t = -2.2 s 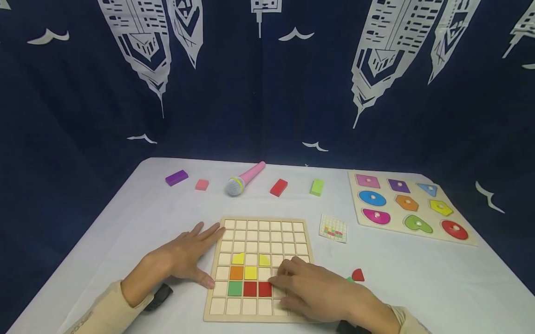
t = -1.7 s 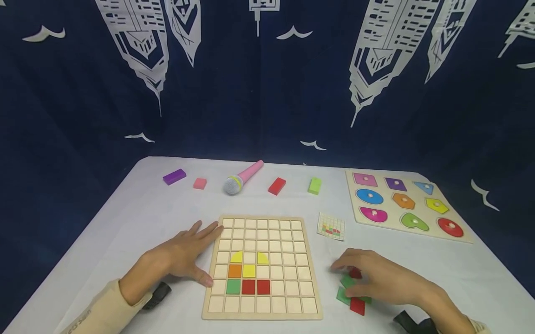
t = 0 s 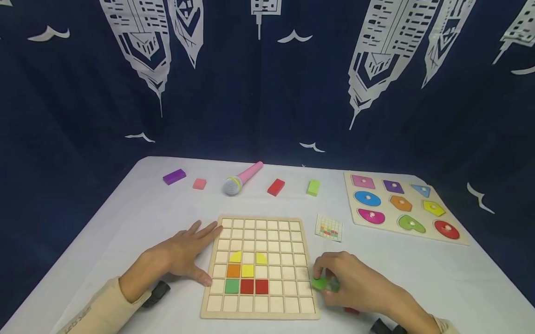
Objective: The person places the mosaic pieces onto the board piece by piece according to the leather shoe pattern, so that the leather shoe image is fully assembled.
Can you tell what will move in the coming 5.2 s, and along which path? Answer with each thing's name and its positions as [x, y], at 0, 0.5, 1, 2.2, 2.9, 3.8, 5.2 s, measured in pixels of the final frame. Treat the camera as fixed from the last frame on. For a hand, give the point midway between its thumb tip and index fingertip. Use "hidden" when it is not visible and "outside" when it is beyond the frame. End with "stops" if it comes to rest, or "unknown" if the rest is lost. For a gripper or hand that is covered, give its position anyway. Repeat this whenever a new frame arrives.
bright green square tile: [319, 284] [279, 288] stops
teal green square tile: [343, 278] [343, 278] [343, 278] [343, 278] [343, 280] [294, 274] [291, 288]
right hand: [325, 288] [287, 291] [282, 291] [339, 293] [349, 282] [301, 278] [318, 294]

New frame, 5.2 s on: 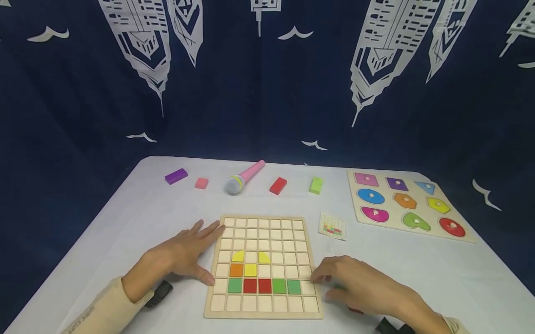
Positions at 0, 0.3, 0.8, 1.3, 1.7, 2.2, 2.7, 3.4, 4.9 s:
teal green square tile: [341, 294] [341, 294] [341, 291] [323, 274] [289, 262] [267, 270] stops
red square tile: [356, 305] [356, 305] [356, 305] [356, 305] [356, 305] hidden hidden hidden [341, 292]
right hand: [322, 293] [342, 294] [344, 296] [323, 278] [290, 266] [270, 274] [267, 277] [275, 279] [342, 300]

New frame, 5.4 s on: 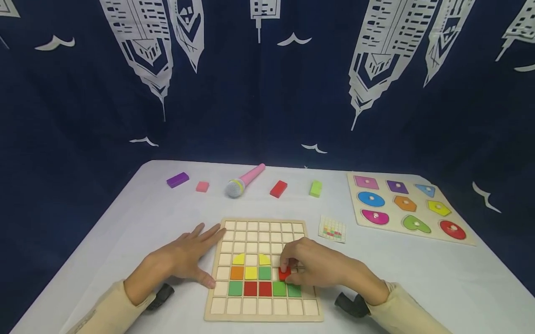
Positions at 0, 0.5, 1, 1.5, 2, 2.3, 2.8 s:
red quarter-circle tile: [359, 272] [359, 272] [359, 272] [359, 272] [356, 271] [340, 258] hidden
right hand: [291, 278] [283, 276] [316, 272] [357, 278] [353, 275] [341, 265] unknown

